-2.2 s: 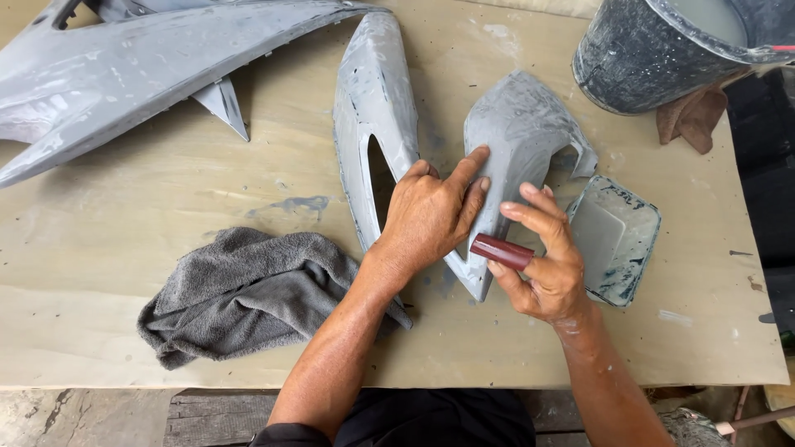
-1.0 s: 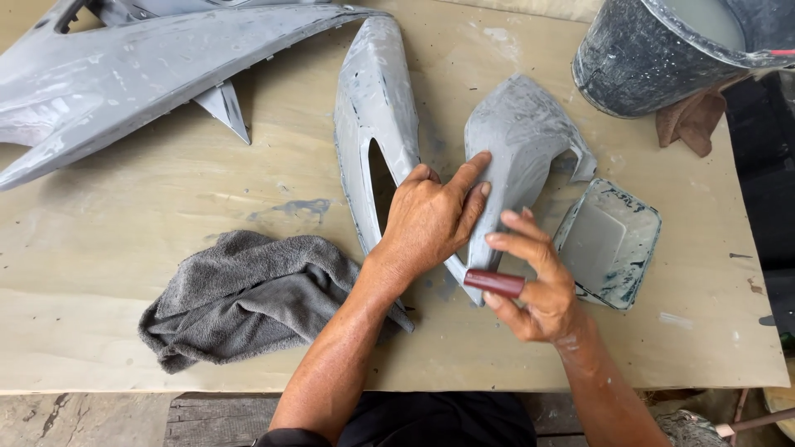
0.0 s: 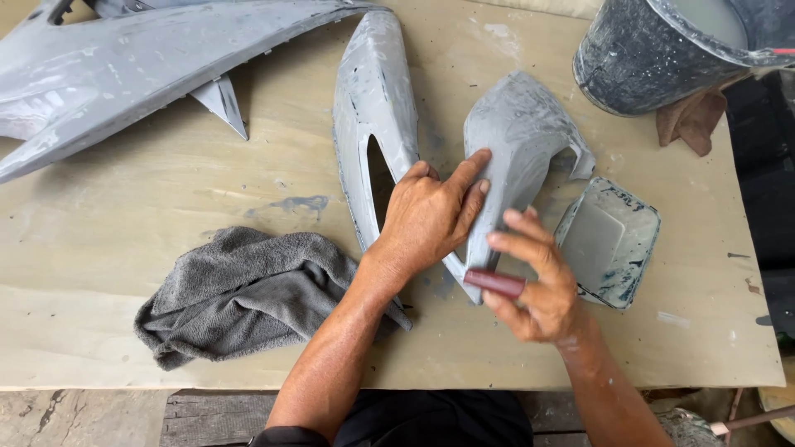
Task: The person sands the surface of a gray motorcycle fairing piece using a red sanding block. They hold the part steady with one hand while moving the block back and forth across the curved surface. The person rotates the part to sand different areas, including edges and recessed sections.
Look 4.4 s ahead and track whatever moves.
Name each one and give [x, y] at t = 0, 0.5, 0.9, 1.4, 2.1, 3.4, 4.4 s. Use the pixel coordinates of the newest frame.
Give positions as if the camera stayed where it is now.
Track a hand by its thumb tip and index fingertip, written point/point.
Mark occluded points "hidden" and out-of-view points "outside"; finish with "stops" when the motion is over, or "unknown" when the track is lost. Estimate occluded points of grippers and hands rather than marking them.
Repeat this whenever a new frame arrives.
red sanding block: [493, 282] [492, 294] [493, 277] [495, 288] [500, 253] [495, 266] [503, 200]
left hand: [482, 187]/[483, 156] [481, 185]/[484, 154] [482, 186]/[484, 155] [482, 186]/[486, 156] [475, 185]/[486, 156] [475, 178]/[487, 154] [474, 169]/[489, 138]
right hand: [487, 291]/[478, 278] [486, 307]/[478, 294] [483, 288]/[480, 276] [487, 297]/[477, 284] [491, 258]/[484, 241] [485, 274]/[477, 261] [496, 206]/[487, 193]

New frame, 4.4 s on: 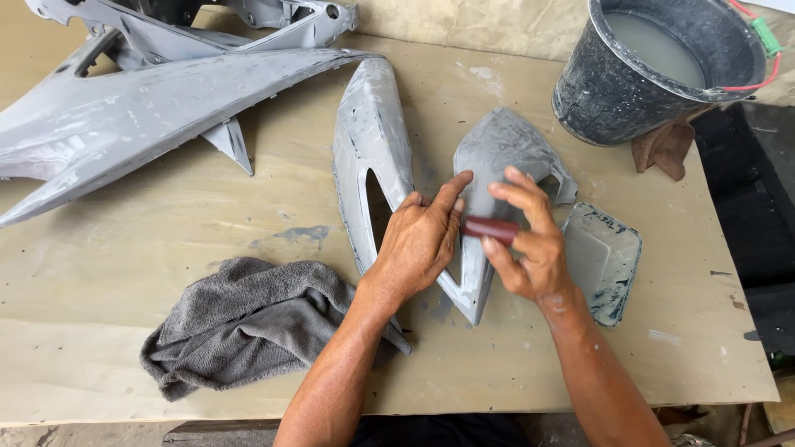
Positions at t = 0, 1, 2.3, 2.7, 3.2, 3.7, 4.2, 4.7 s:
red sanding block: [489, 228] [494, 204] [504, 237] [493, 266] [490, 266] [490, 265] [486, 275] [488, 294]
right hand: [483, 235]/[475, 223] [486, 213]/[479, 204] [502, 245]/[487, 231] [489, 276]/[475, 262] [492, 274]/[476, 265] [489, 276]/[475, 266] [487, 287]/[472, 280] [490, 307]/[472, 299]

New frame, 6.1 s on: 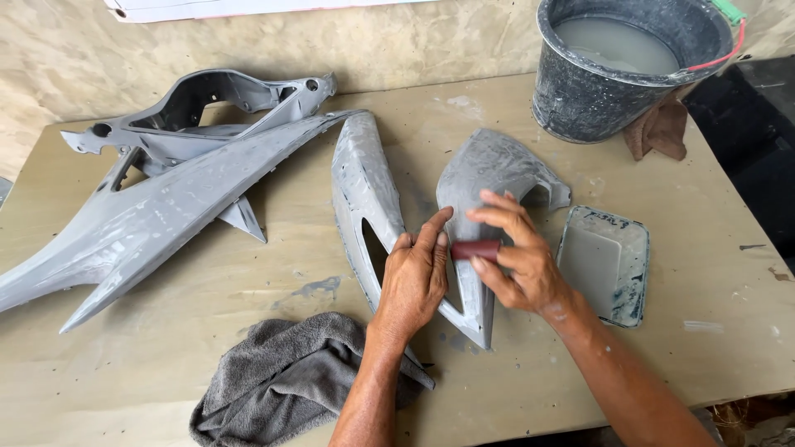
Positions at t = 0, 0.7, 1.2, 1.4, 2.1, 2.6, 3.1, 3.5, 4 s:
red sanding block: [475, 250] [471, 251] [473, 243] [468, 217] [475, 232] [473, 230] [469, 220] stops
right hand: [472, 257]/[467, 252] [466, 261]/[463, 261] [466, 251]/[465, 253] [460, 224]/[463, 231] [469, 241]/[471, 247] [469, 236]/[468, 241] [465, 226]/[469, 236] stops

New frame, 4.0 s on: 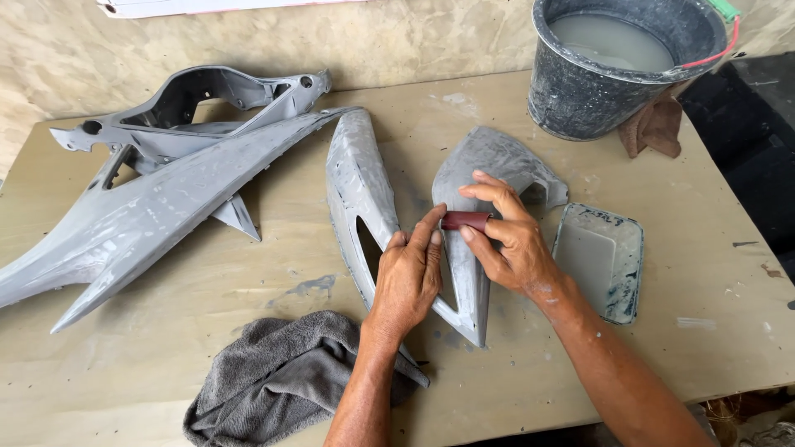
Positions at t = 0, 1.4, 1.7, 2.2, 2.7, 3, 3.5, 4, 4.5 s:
red sanding block: [465, 221] [468, 254] [469, 254] [469, 261] [470, 266] [478, 301] [475, 297] [471, 298] [469, 300]
right hand: [461, 229]/[460, 232] [463, 264]/[455, 260] [463, 262]/[459, 260] [465, 269]/[459, 267] [466, 276]/[458, 271] [478, 308]/[467, 306] [473, 307]/[464, 303] [466, 307]/[460, 302] [465, 308]/[457, 302]

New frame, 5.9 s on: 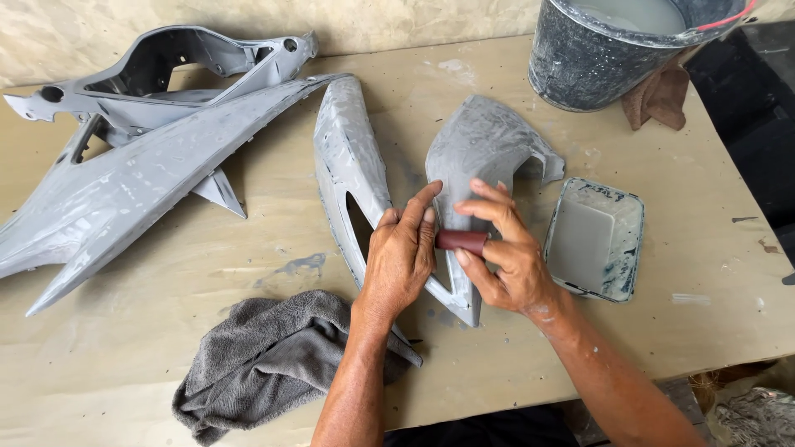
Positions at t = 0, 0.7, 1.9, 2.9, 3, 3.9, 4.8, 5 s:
red sanding block: [462, 241] [472, 249] [475, 225] [481, 216] [479, 206] [483, 270] [484, 291] [474, 257]
right hand: [458, 249]/[453, 248] [466, 255]/[463, 254] [471, 232]/[460, 225] [478, 224]/[467, 215] [477, 216]/[464, 207] [479, 276]/[468, 268] [480, 298]/[470, 290] [471, 266]/[460, 256]

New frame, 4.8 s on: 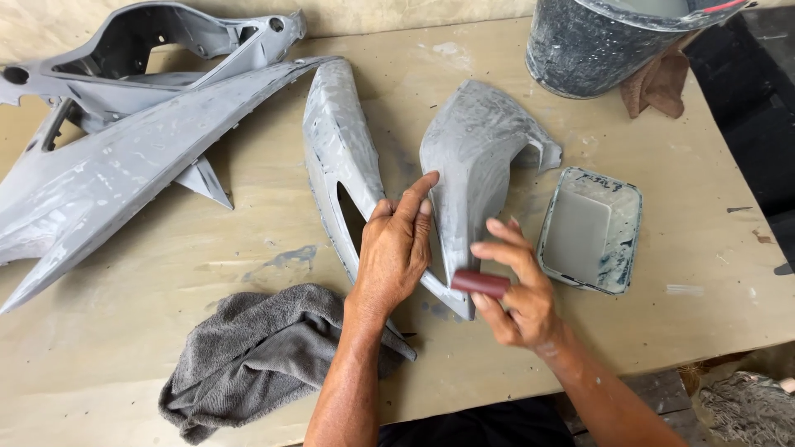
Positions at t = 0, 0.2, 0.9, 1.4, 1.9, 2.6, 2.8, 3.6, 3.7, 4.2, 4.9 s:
red sanding block: [479, 283] [470, 249] hidden hidden [606, 177] [479, 262] [475, 265] [471, 306] [471, 284] [476, 284] [458, 291]
left hand: [426, 205]/[438, 176] [423, 206]/[434, 178] [598, 261]/[593, 237] [575, 237]/[563, 229] [619, 220]/[598, 200] [437, 220]/[433, 190] [443, 210]/[429, 178] [436, 217]/[426, 182] [434, 216]/[425, 184] [430, 215]/[417, 186] [427, 215]/[418, 188]
right hand: [476, 290]/[465, 282] [467, 259]/[456, 248] [592, 226]/[587, 236] [604, 240]/[583, 233] [612, 227]/[605, 200] [476, 281]/[465, 262] [473, 282]/[461, 264] [467, 316]/[457, 303] [466, 294]/[458, 280] [470, 291]/[462, 283] [451, 304]/[457, 311]

